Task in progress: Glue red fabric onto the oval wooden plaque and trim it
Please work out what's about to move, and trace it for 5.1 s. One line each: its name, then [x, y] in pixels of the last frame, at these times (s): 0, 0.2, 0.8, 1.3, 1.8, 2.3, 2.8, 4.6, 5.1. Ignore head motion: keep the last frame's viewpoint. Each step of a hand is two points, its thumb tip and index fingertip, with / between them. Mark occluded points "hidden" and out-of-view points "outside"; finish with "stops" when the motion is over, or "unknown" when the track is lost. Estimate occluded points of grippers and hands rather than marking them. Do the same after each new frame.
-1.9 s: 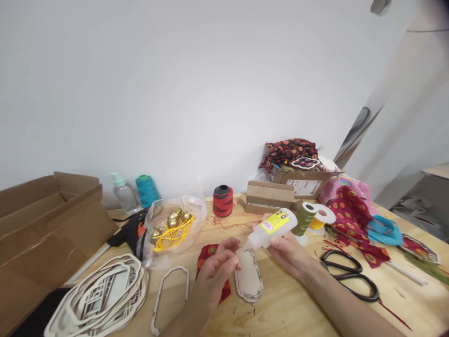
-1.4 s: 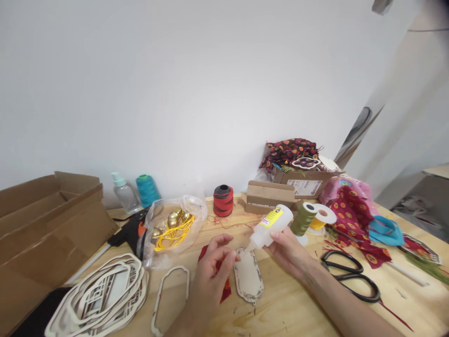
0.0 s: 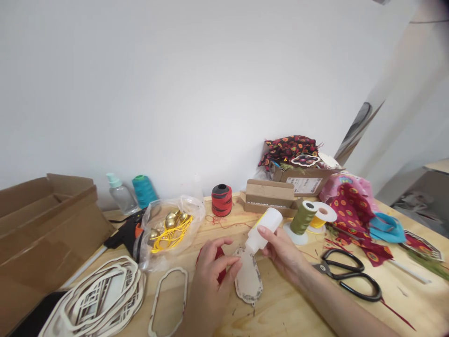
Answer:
white glue bottle with yellow label: [264, 230] [262, 230] [263, 230] [263, 227] [261, 229] [259, 231] [262, 228] [283, 218] [273, 226]
left hand: [236, 261]/[243, 263] [236, 261]/[242, 272] [234, 255]/[237, 270] [236, 256]/[239, 259] [233, 250]/[230, 277] [240, 257]/[244, 262] [235, 255]/[239, 259] [249, 315]/[245, 315] [240, 309]/[246, 304]
right hand: [257, 225]/[255, 233] [254, 228]/[255, 235] [257, 228]/[255, 233] [263, 224]/[257, 227] [264, 222]/[258, 227] [262, 225]/[256, 231] [259, 225]/[256, 230] [272, 217]/[274, 218] [262, 224]/[267, 229]

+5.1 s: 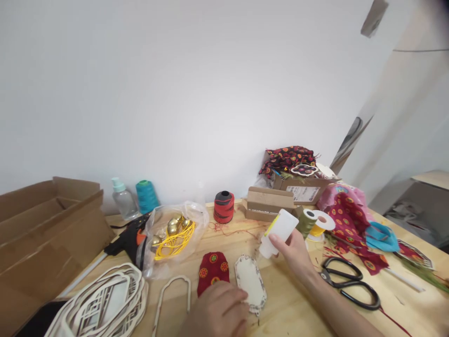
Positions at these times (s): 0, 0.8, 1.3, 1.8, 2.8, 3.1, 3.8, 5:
white glue bottle with yellow label: [278, 233] [266, 232] [261, 238] [260, 239] [262, 235] [261, 237] [256, 237] [276, 229]
right hand: [267, 232]/[271, 236] [252, 235]/[258, 239] [247, 243]/[254, 247] [246, 245]/[252, 249] [249, 239]/[253, 242] [248, 240]/[251, 246] [242, 244]/[252, 249] [268, 224]/[269, 235]

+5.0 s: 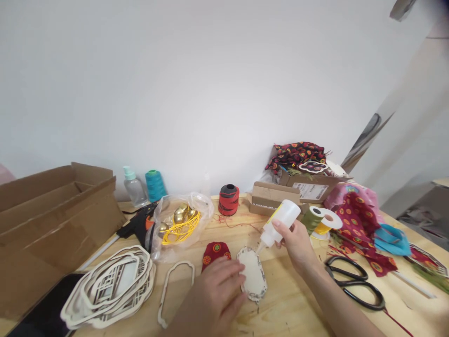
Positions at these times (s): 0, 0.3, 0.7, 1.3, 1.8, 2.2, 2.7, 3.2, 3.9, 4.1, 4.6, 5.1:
white glue bottle with yellow label: [280, 223] [281, 224] [283, 226] [280, 227] [281, 226] [281, 226] [278, 237] [280, 240] [282, 237] stops
left hand: [246, 293]/[251, 280] [231, 261]/[245, 255] [235, 270]/[254, 263] [235, 270]/[252, 266] [235, 269]/[252, 265] [235, 270]/[251, 266] [237, 270]/[250, 266] stops
right hand: [271, 218]/[272, 229] [276, 219]/[274, 230] [273, 223]/[276, 230] [271, 224]/[275, 230] [272, 222]/[277, 229] [272, 221]/[277, 232] [263, 246]/[272, 250] [265, 246]/[271, 250] [268, 241]/[272, 243] [270, 239]/[274, 240] [271, 235]/[274, 236] [267, 240]/[272, 239]

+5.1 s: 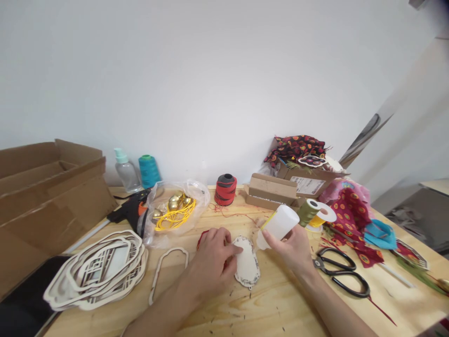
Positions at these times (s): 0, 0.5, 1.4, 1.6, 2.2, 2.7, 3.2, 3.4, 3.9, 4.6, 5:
white glue bottle with yellow label: [277, 227] [276, 232] [277, 231] [279, 236] [280, 242] [280, 245] [281, 244] [288, 228] [269, 224] [260, 218] [254, 223]
right hand: [263, 229]/[267, 229] [263, 238]/[268, 241] [264, 237]/[268, 238] [265, 241]/[266, 235] [265, 249]/[268, 244] [265, 256]/[271, 248] [269, 252]/[269, 239] [284, 231]/[274, 227] [252, 230]/[258, 231] [243, 223]/[252, 221] [239, 229]/[248, 225]

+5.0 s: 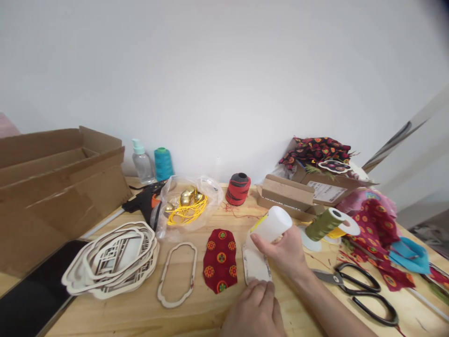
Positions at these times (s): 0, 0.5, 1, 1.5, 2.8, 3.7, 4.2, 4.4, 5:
white glue bottle with yellow label: [270, 227] [271, 231] [270, 230] [272, 234] [305, 224] [277, 246] [278, 252] [278, 251] [276, 255]
left hand: [273, 303]/[275, 294] [272, 305]/[275, 292] outside/[275, 297] outside/[274, 297] [255, 261]/[250, 283] [227, 256]/[253, 258] [229, 255]/[254, 256] [230, 256]/[254, 257] [233, 255]/[254, 257]
right hand: [254, 232]/[264, 229] [255, 235]/[263, 230] [253, 234]/[262, 232] [256, 245]/[258, 228] [292, 221]/[294, 221] [262, 258]/[270, 241] [264, 268]/[269, 256] [264, 266]/[269, 253] [266, 273]/[267, 243]

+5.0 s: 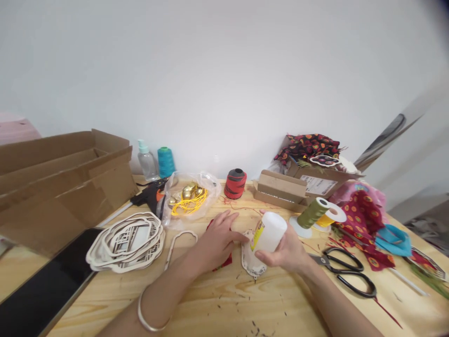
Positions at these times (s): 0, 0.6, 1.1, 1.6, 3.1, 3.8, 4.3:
white glue bottle with yellow label: [267, 237] [266, 238] [267, 234] [268, 238] [289, 250] [292, 244] [292, 247]
left hand: [230, 240]/[249, 242] [237, 240]/[247, 245] [238, 240]/[247, 244] [233, 240]/[250, 242] [240, 240]/[250, 241] stops
right hand: [257, 251]/[259, 228] [254, 251]/[258, 221] [253, 246]/[256, 222] [257, 254]/[261, 235] [271, 261]/[280, 222] [274, 256]/[283, 227] [272, 257]/[285, 222]

